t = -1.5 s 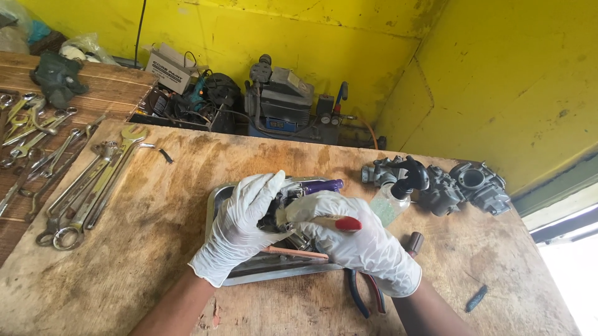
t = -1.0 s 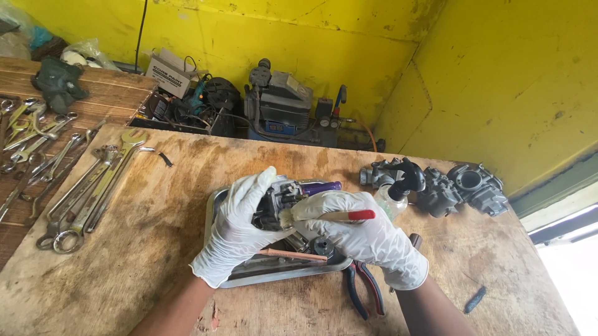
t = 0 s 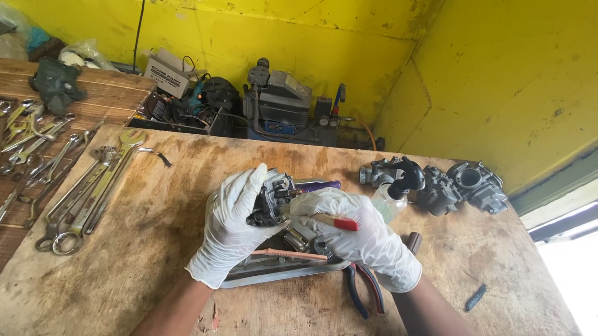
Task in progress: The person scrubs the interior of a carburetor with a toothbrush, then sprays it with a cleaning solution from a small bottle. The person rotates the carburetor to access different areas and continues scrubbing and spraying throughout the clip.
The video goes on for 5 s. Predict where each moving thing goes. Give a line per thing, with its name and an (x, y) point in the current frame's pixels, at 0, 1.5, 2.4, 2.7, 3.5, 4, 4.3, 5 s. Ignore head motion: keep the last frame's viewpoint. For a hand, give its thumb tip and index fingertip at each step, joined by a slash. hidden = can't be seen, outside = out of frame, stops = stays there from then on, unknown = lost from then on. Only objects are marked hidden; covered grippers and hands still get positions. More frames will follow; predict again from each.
open grey carburetor body with brass jets: (271, 198) (267, 193) (262, 189) (260, 187) (261, 187) (263, 189) (270, 195) (274, 196)
small wooden paintbrush with red tip: (321, 218) (314, 226) (311, 194) (302, 208) (299, 231) stops
clear spray bottle with black trigger head: (394, 194) (394, 194) (394, 194) (394, 194) (394, 194) (365, 201) (329, 194) (331, 193)
left hand: (289, 214)/(261, 165) (278, 205)/(261, 166) (270, 200)/(250, 163) (271, 197)/(247, 161) (271, 196)/(246, 159) (272, 198)/(249, 160) (278, 204)/(259, 166) (279, 209)/(263, 169)
right hand: (315, 223)/(300, 221) (398, 230)/(371, 212) (306, 213)/(311, 205) (298, 224)/(308, 213) (403, 186)/(451, 133) (333, 183)/(343, 170) (297, 212)/(306, 194) (299, 213)/(313, 202)

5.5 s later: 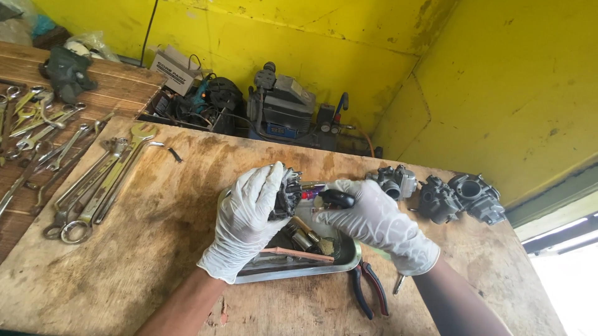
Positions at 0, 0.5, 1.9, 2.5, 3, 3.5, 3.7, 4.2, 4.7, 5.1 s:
open grey carburetor body with brass jets: (287, 194) (286, 194) (288, 196) (290, 201) (297, 203) (304, 214) (306, 220) (309, 209) stops
clear spray bottle with black trigger head: (339, 201) (330, 223) (332, 210) (335, 208) (344, 210) (345, 217) (346, 221) (354, 212) (355, 212) (351, 216)
left hand: (291, 202)/(281, 165) (290, 205)/(280, 165) (290, 205)/(283, 166) (292, 208)/(287, 174) (297, 208)/(296, 177) (296, 222)/(304, 192) (304, 219)/(308, 193) (302, 214)/(308, 192) (297, 211)/(304, 189) (296, 210)/(304, 190)
right hand: (310, 215)/(321, 201) (310, 229)/(313, 219) (307, 219)/(319, 208) (315, 220)/(319, 208) (319, 222)/(330, 214) (324, 220)/(340, 223) (326, 225)/(335, 223) (335, 226)/(342, 222) (335, 221)/(343, 217) (336, 222)/(345, 217)

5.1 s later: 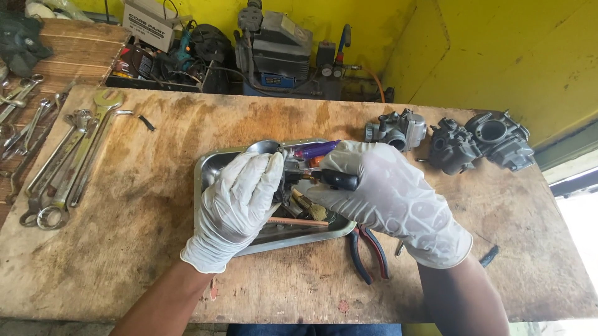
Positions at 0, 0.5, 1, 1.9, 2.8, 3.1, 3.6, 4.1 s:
open grey carburetor body with brass jets: (287, 175) (286, 175) (284, 176) (286, 176) (272, 172) (270, 168) (267, 170) (265, 166)
clear spray bottle with black trigger head: (338, 181) (339, 183) (339, 185) (347, 178) (343, 180) (339, 184) (335, 192) (332, 194)
left hand: (277, 176)/(281, 154) (281, 182)/(280, 153) (282, 188)/(279, 155) (282, 185)/(281, 156) (290, 183)/(260, 136) (290, 178)/(258, 130) (286, 176)/(253, 131) (283, 175)/(245, 131)
right hand: (317, 191)/(328, 184) (318, 199)/(327, 192) (316, 195)/(319, 183) (315, 192)/(324, 182) (320, 199)/(321, 183) (316, 204)/(317, 187) (317, 207)/(315, 192) (308, 204)/(313, 192)

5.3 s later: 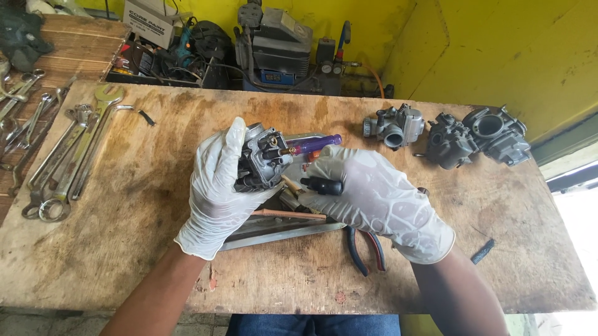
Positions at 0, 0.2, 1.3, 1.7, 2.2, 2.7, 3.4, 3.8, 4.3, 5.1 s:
clear spray bottle with black trigger head: (324, 187) (327, 177) (320, 184) (320, 186) (320, 186) (321, 187) (324, 184) (332, 163) (333, 169) (333, 172)
left hand: (281, 170)/(235, 123) (280, 170)/(235, 123) (284, 170)/(244, 125) (279, 164)/(245, 125) (267, 156)/(245, 124) (269, 162)/(248, 123) (271, 164)/(247, 122) (280, 167)/(240, 122) stops
right hand: (302, 194)/(301, 173) (296, 191)/(305, 177) (297, 199)/(293, 169) (295, 197)/(292, 168) (295, 196)/(300, 170) (297, 192)/(295, 165) (299, 193)/(305, 175) (306, 181)/(314, 162) stops

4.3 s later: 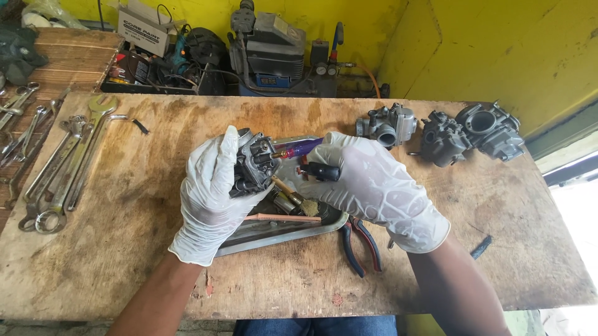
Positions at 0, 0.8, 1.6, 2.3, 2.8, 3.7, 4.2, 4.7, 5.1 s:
open grey carburetor body with brass jets: (252, 163) (249, 162) (250, 163) (249, 163) (248, 161) (241, 146) (249, 142) (245, 133) (254, 136)
clear spray bottle with black trigger head: (322, 173) (323, 175) (320, 172) (319, 171) (327, 165) (306, 178) (306, 181) (304, 166) (307, 170)
left hand: (271, 173)/(228, 132) (270, 174)/(224, 129) (269, 174)/(225, 129) (271, 177)/(225, 130) (274, 179)/(221, 125) (254, 174)/(216, 116) (265, 168)/(227, 110) (264, 141)/(216, 99) (271, 147)/(230, 101)
right hand: (298, 186)/(305, 171) (296, 187)/(302, 170) (296, 186)/(307, 172) (295, 183)/(306, 168) (298, 180)/(315, 172) (285, 181)/(285, 173) (284, 178)/(300, 177) (280, 171)/(273, 159) (281, 171)/(284, 172)

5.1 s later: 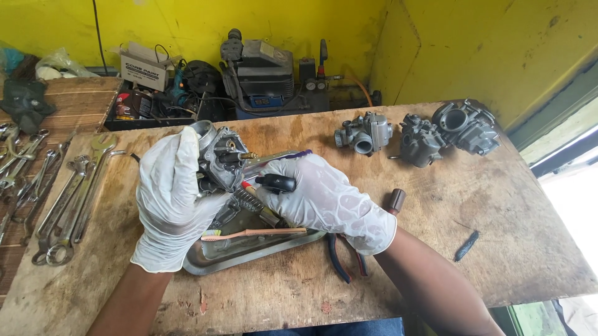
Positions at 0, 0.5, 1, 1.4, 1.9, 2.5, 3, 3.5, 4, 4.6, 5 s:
open grey carburetor body with brass jets: (219, 159) (223, 159) (222, 158) (222, 160) (222, 159) (225, 159) (226, 155) (234, 141) (253, 118) (247, 122) (244, 123)
clear spray bottle with black trigger head: (278, 184) (278, 182) (282, 179) (280, 178) (282, 182) (283, 183) (283, 191) (300, 181) (324, 152) (334, 152) (333, 150)
left hand: (240, 167)/(188, 131) (238, 164)/(192, 131) (240, 166)/(191, 132) (241, 171)/(192, 132) (239, 168)/(191, 132) (239, 167)/(193, 134) (241, 161)/(195, 128) (254, 147)/(204, 112) (273, 127)/(225, 88) (253, 131)/(225, 104) (255, 135)/(227, 106)
right hand: (251, 188)/(257, 187) (251, 188)/(265, 187) (258, 201)/(263, 187) (257, 208)/(257, 182) (259, 205)/(259, 183) (259, 211)/(260, 184) (257, 210)/(256, 182) (272, 186)/(303, 189) (295, 167)/(317, 161) (297, 169)/(327, 164) (297, 164)/(324, 158)

